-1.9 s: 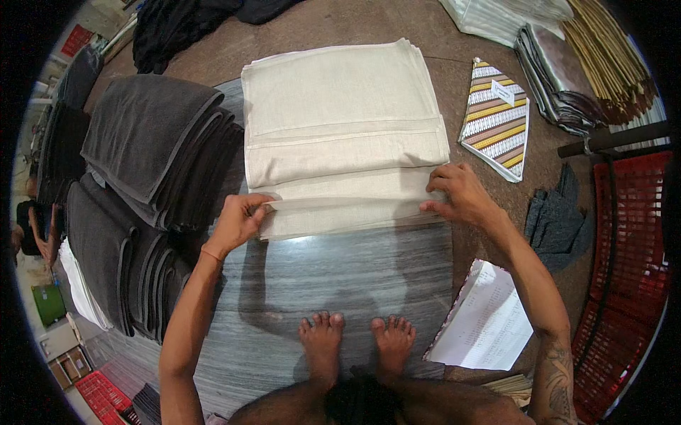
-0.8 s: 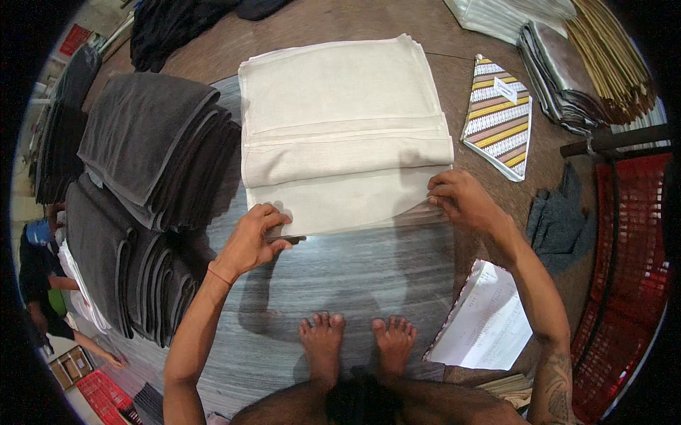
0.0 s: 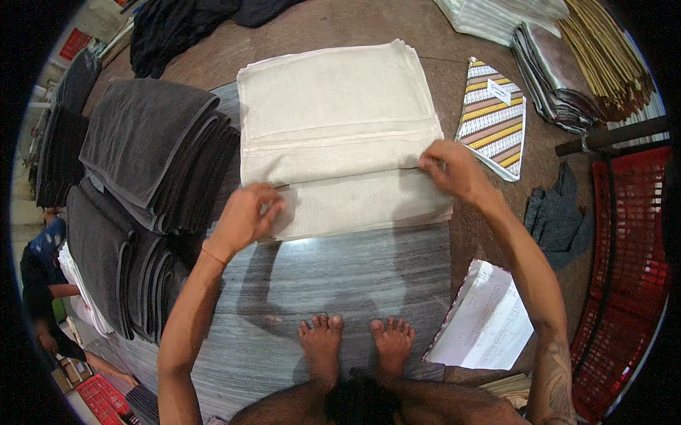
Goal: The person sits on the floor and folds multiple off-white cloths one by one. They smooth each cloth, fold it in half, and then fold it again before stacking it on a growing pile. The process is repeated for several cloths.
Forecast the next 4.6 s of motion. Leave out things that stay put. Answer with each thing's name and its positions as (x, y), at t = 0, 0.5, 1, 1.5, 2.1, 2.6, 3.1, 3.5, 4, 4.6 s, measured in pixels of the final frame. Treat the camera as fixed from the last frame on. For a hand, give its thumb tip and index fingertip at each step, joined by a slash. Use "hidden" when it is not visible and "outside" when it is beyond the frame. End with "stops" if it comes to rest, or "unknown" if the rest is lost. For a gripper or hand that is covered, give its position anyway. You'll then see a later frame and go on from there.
left hand: (282, 209)/(280, 202) (276, 172)/(273, 151) (271, 166)/(266, 151) (272, 166)/(263, 146) (255, 230)/(263, 215) (238, 205)/(244, 191) (236, 209)/(238, 196) (244, 204)/(244, 200) (249, 192)/(254, 186) (250, 206)/(256, 192)
right hand: (423, 164)/(427, 162) (411, 157)/(406, 132) (409, 145)/(415, 131) (407, 146)/(409, 119) (447, 196)/(439, 184) (446, 188)/(444, 173) (451, 180)/(445, 159) (445, 197)/(437, 176) (436, 225)/(441, 215) (429, 175)/(423, 175)

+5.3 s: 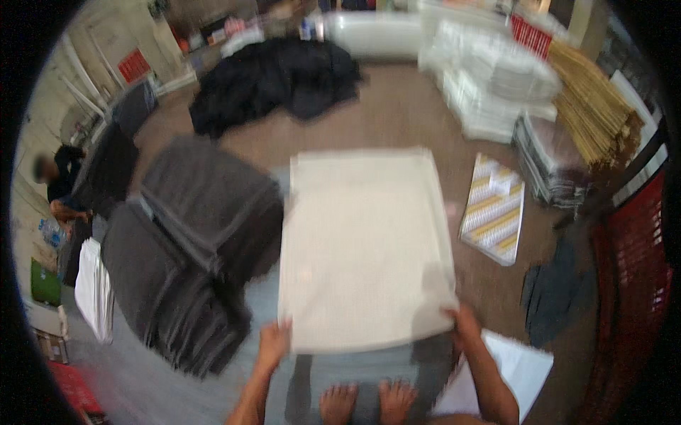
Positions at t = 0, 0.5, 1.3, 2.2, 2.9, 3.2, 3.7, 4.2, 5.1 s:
cream cloth napkins with embroidered logo: (365, 260) (355, 278) (359, 361) (349, 391) stops
left hand: (287, 318)/(284, 334) (276, 313)/(284, 324) (270, 399)/(278, 405) (296, 355)/(299, 347) (324, 297)/(322, 283) (318, 293)/(316, 284) (311, 285)/(312, 284) (312, 278)/(311, 274) (298, 273)/(300, 267)
right hand: (443, 308)/(440, 302) (453, 306)/(447, 303) outside (420, 371)/(423, 362) (424, 296)/(424, 276) (432, 286)/(434, 274) (436, 278)/(437, 273) (442, 272)/(442, 265) (450, 260)/(449, 256)

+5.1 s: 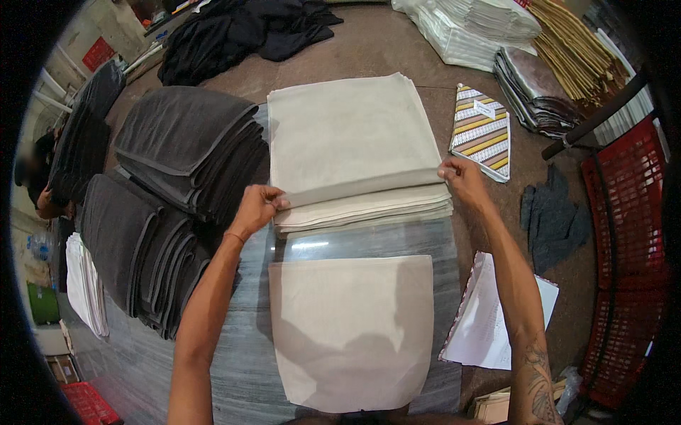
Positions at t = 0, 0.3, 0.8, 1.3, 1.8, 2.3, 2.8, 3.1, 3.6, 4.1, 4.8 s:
pale gray-green cloth napkin: (352, 140) (353, 103) (404, 40) (485, 190) (528, 140) (488, 162) stops
cream cloth napkins with embroidered logo: hidden (366, 166) (366, 166) (366, 166) (366, 166) (366, 166) (366, 166) (359, 145) stops
left hand: (282, 200)/(284, 193) (246, 98)/(248, 90) unknown
right hand: (443, 171)/(441, 168) (463, 87)/(463, 82) unknown

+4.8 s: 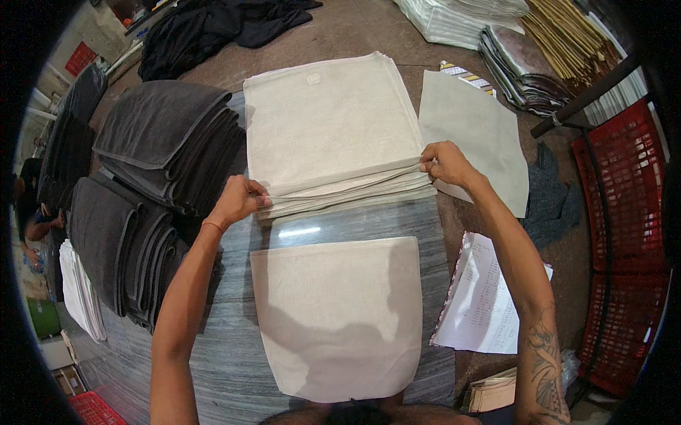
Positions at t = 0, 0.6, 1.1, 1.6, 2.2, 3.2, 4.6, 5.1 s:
left hand: (267, 201)/(266, 197) (262, 186)/(259, 193) (267, 192)/(260, 195) (267, 204)/(266, 198) (269, 199)/(267, 193) (282, 208)/(278, 196) (278, 212)/(274, 197) (274, 212)/(273, 197)
right hand: (421, 168)/(422, 163) (419, 159)/(424, 164) (408, 169)/(414, 160) (413, 174)/(408, 171) (406, 184)/(409, 172) (398, 188)/(403, 171) (417, 169)/(403, 166) (407, 170)/(402, 167)

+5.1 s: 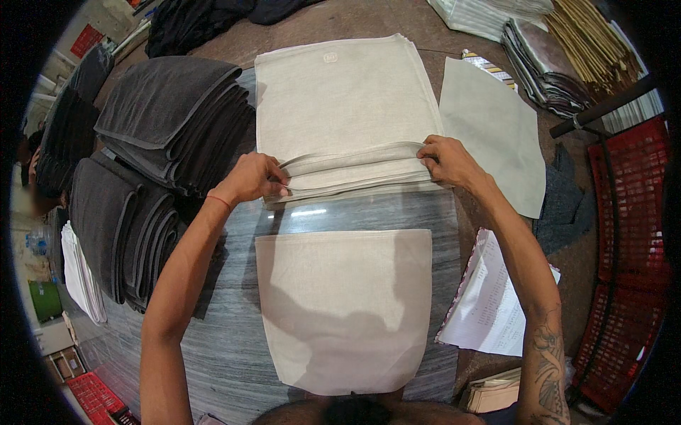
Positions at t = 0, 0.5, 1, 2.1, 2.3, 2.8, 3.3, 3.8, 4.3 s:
cream cloth napkins with embroidered logo: (345, 104) (345, 104) (344, 97) (328, 11) outside (353, 172) (335, 325) (346, 310) (348, 324)
left hand: (284, 195)/(283, 180) (279, 160)/(274, 161) (242, 145)/(254, 136) outside unknown
right hand: (427, 160)/(421, 156) (417, 158)/(421, 152) (443, 127)/(429, 121) outside outside unknown

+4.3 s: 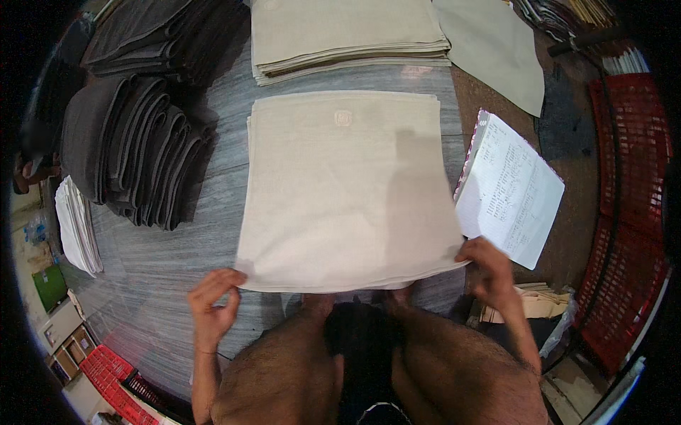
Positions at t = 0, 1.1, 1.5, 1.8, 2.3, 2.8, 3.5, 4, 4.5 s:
cream cloth napkins with embroidered logo: (347, 191) (344, 195) (346, 195) (347, 198) (341, 153) (340, 167) (341, 157) stops
off-white cloth napkin: (346, 21) (346, 21) (346, 21) (346, 21) (346, 21) (346, 21) (340, 4) outside outside
left hand: (232, 289)/(239, 280) (278, 255)/(263, 247) (286, 262)/(276, 256) (286, 273)/(286, 265) (263, 203)/(265, 198) (279, 243)/(273, 230) (295, 61)/(293, 54) (288, 55)/(285, 52) (280, 53)/(280, 52)
right hand: (473, 271)/(462, 257) (420, 245)/(431, 239) (418, 248)/(423, 241) (418, 257)/(421, 249) (436, 195)/(437, 188) (433, 230)/(436, 224) (396, 49)/(400, 45) (401, 36)/(404, 39) (416, 39)/(408, 38)

